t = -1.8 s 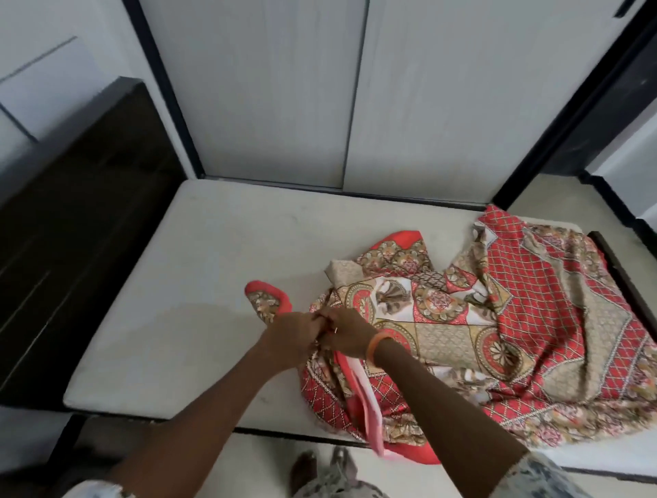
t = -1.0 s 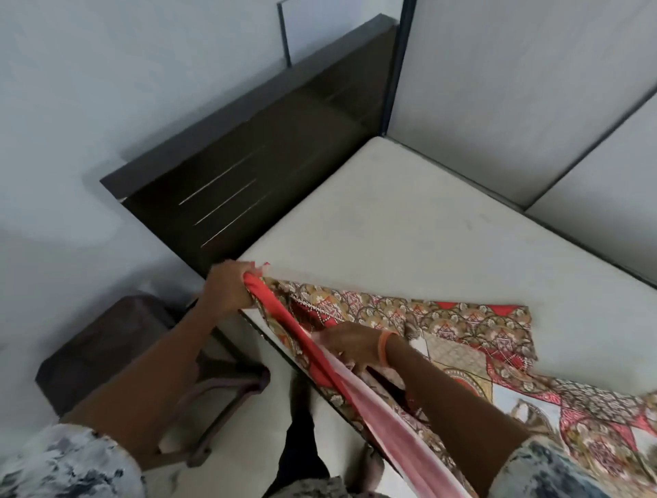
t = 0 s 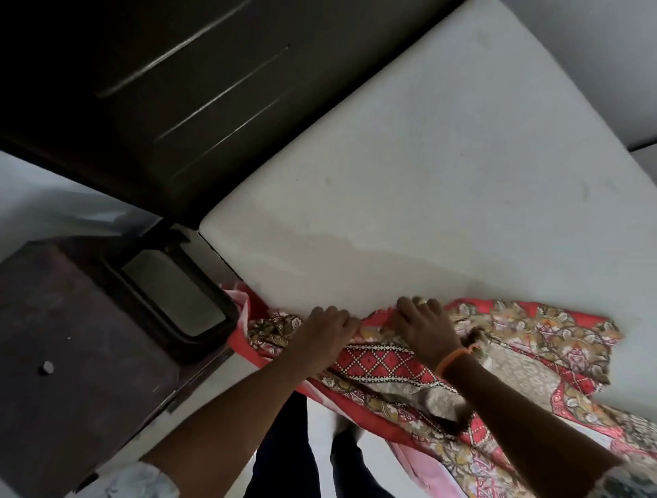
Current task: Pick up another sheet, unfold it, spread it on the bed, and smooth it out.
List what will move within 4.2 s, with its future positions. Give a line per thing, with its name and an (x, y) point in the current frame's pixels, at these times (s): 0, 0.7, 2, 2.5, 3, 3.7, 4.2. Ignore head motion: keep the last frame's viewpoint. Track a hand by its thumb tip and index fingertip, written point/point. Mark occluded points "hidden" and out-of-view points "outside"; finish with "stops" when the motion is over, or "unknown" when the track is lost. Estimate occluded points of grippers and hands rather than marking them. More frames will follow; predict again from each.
red and beige patterned bedsheet: (518, 380) (515, 446) (446, 331) (405, 237) (391, 249) (380, 238) (436, 244)
left hand: (335, 343)/(347, 329) (372, 373)/(361, 345) (297, 239)/(278, 232) (251, 183)/(241, 195) (259, 234)/(252, 234) (247, 243)/(231, 211) (433, 120)/(432, 106)
right hand: (401, 325)/(398, 318) (434, 353)/(437, 322) (518, 219)/(515, 222) unknown

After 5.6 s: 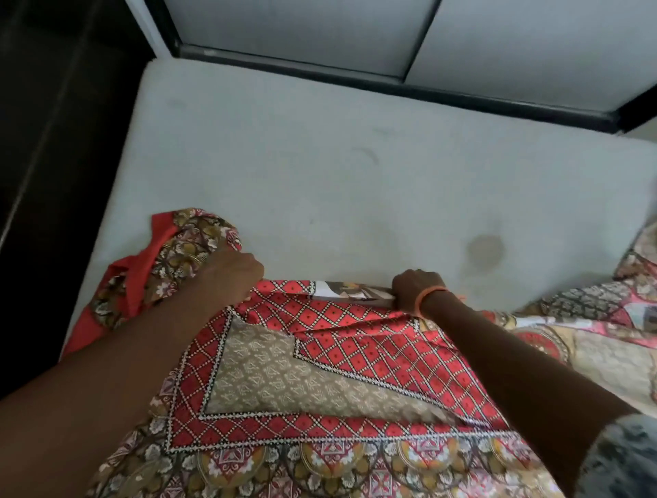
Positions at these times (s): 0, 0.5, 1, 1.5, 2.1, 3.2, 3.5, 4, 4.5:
red and beige patterned bedsheet: (370, 375) (341, 266) (305, 200) (294, 209) (232, 228) (376, 229) (376, 229) (376, 229) outside
left hand: (249, 285)/(250, 278) (196, 134)/(190, 135) (232, 134)/(210, 109) (205, 179)/(196, 159) (78, 317)/(74, 307) outside outside outside outside

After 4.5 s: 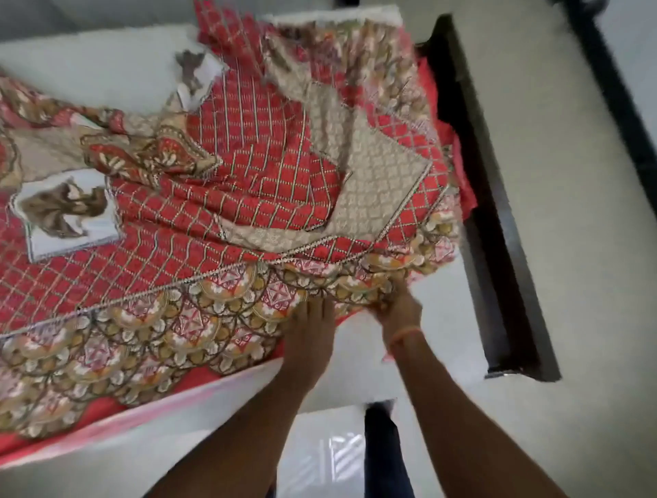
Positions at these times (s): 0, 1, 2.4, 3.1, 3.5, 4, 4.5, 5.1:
red and beige patterned bedsheet: (205, 221) (210, 204) (248, 256) (227, 265) (133, 256) stops
left hand: (327, 327)/(327, 310) (335, 231)/(333, 214) (393, 417)/(397, 422) (246, 417)/(260, 417) unknown
right hand: (390, 273)/(386, 281) (378, 193)/(376, 184) (495, 398)/(488, 379) (316, 416)/(297, 396) (351, 458)/(351, 439) (453, 444)/(457, 451) outside outside

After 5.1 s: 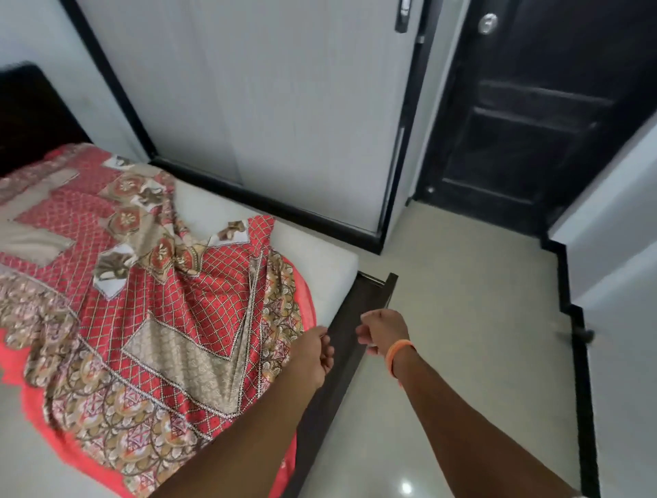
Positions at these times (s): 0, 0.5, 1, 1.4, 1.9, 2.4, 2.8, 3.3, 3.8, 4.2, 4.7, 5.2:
red and beige patterned bedsheet: (139, 287) (139, 287) (148, 328) (198, 337) (227, 325) (228, 329) (235, 328) (214, 318) (211, 326) (214, 314) (221, 320) (237, 317)
left hand: (328, 337)/(325, 339) (314, 271)/(318, 270) (291, 256)/(279, 263) (326, 261)/(330, 264) (374, 291)/(371, 291) (367, 303)/(358, 312) (373, 300)/(367, 305) (335, 240)/(327, 243) (328, 246)/(315, 254) (338, 241)/(327, 246) (350, 245)/(353, 251) (358, 250)/(364, 249)
right hand: (367, 318)/(363, 321) (351, 246)/(349, 248) (313, 251)/(312, 252) (298, 243)/(301, 248) (358, 245)/(365, 250) (359, 254)/(360, 255) (361, 253)/(363, 251) (320, 229)/(325, 239) (288, 225)/(294, 231) (314, 235)/(321, 240) (311, 226)/(316, 233) (335, 236)/(339, 242)

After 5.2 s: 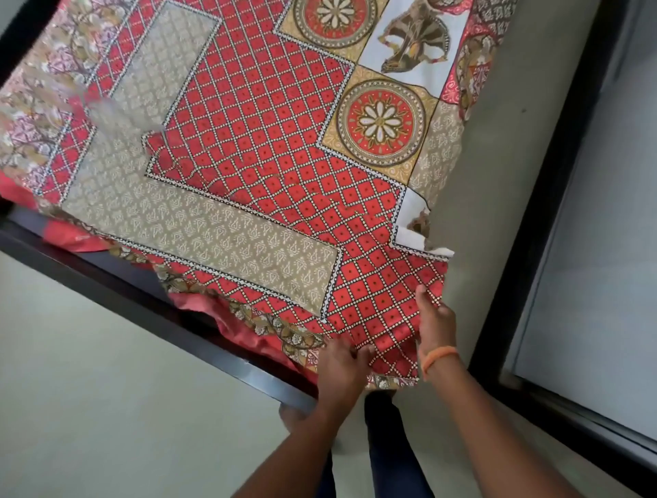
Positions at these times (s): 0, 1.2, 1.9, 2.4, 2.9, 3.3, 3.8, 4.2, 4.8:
red and beige patterned bedsheet: (262, 139) (271, 63) (271, 63) (271, 63) (271, 63) outside outside outside outside
left hand: (369, 346)/(363, 363) (461, 251)/(468, 272) outside outside outside outside outside outside outside
right hand: (414, 288)/(405, 298) (528, 240)/(509, 243) outside outside outside outside outside outside outside

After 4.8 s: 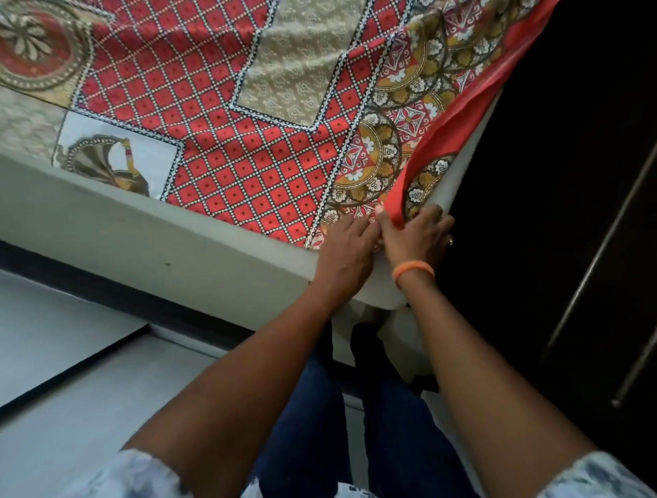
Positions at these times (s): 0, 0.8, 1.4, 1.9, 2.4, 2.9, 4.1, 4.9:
red and beige patterned bedsheet: (251, 113) (264, 140) (282, 153) (281, 157) (278, 149) (299, 133) (284, 151) (288, 145)
left hand: (368, 243)/(374, 234) (384, 338)/(397, 321) (359, 311)/(359, 325) (363, 313)/(359, 314) (296, 225)/(291, 257) (299, 246)/(314, 273) (301, 265)/(314, 269) (328, 328)/(321, 333)
right hand: (380, 208)/(423, 210) (440, 279)/(442, 282) (473, 286)/(470, 290) (447, 262)/(458, 262) (419, 198)/(459, 221) (466, 208)/(460, 226) (462, 216)/(467, 228) (482, 232)/(500, 230)

